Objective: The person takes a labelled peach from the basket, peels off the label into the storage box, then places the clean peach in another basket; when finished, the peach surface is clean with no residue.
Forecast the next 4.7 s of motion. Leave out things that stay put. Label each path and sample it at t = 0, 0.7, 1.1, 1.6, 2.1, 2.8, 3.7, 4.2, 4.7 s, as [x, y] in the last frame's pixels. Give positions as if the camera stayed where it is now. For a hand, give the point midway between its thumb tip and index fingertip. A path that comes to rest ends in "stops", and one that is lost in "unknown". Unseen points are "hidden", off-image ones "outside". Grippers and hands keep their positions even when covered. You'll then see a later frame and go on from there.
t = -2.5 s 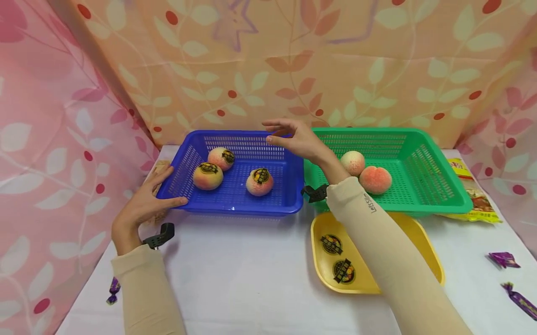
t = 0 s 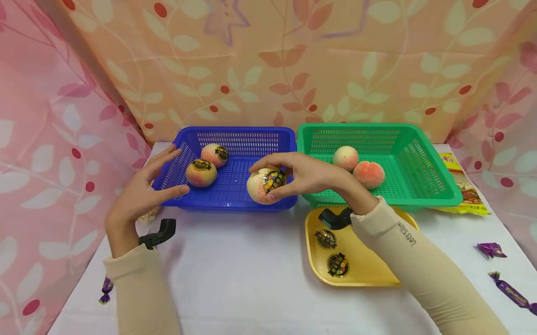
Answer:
pink and cream peach: [264, 186] [288, 230] [282, 246] [279, 255] [282, 251] stops
black and gold label: [274, 181] [298, 225] [290, 241] [284, 249] [285, 245] [284, 250] [353, 236] stops
left hand: [182, 171] [256, 232] [269, 242] [269, 244] [281, 247] [281, 251] stops
right hand: [257, 187] [282, 231] [276, 248] [273, 257] [276, 251] [284, 242] [353, 229] [354, 230] [357, 232]

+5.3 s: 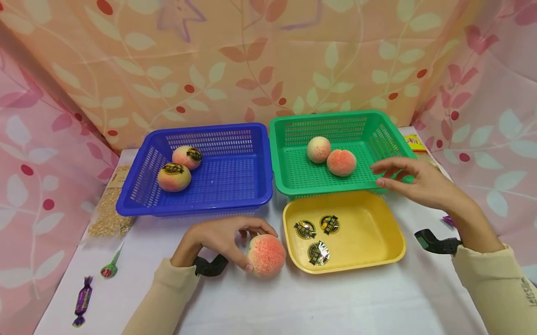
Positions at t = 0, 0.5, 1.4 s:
pink and cream peach: [266, 256] [288, 193] [312, 153]
left hand: [263, 255] [286, 196] [310, 155]
right hand: [374, 180] [395, 157] [395, 159]

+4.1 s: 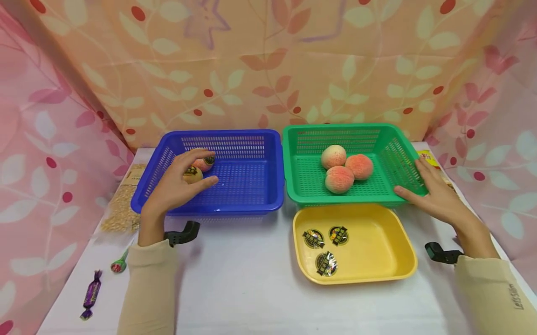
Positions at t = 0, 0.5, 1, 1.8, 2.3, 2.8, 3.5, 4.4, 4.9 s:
left hand: [214, 166] [163, 180] [153, 187] stops
right hand: [409, 173] [405, 158] [337, 138] [235, 143] [206, 147] [196, 161] [181, 174] [186, 182] [191, 171]

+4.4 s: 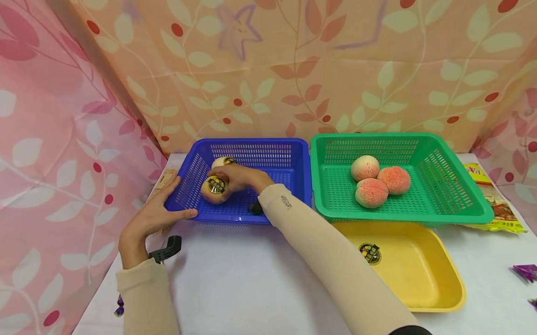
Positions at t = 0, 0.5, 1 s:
yellow peach: [216, 190] [221, 179] [243, 177]
black and gold label: [216, 185] [221, 172] [245, 170]
right hand: [213, 188] [218, 178] [241, 175]

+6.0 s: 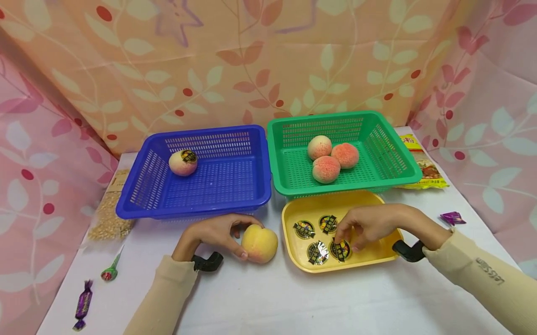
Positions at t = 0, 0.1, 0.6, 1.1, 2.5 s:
yellow peach: [259, 244] [259, 244] [257, 247] [273, 204] [305, 154]
left hand: [253, 246] [253, 246] [251, 249] [267, 208] [303, 154]
right hand: [345, 251] [346, 248] [354, 220] [384, 163] [389, 160]

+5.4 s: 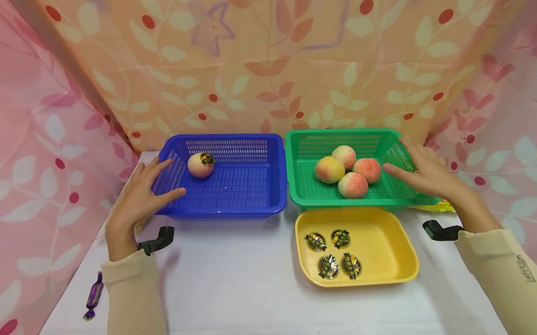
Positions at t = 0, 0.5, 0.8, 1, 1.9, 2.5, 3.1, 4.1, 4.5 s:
left hand: [174, 173] [167, 177] [163, 183] [161, 185] stops
right hand: [394, 150] [332, 132] [289, 129] [271, 129] [223, 139] [209, 152] [200, 159] [195, 167] [195, 170]

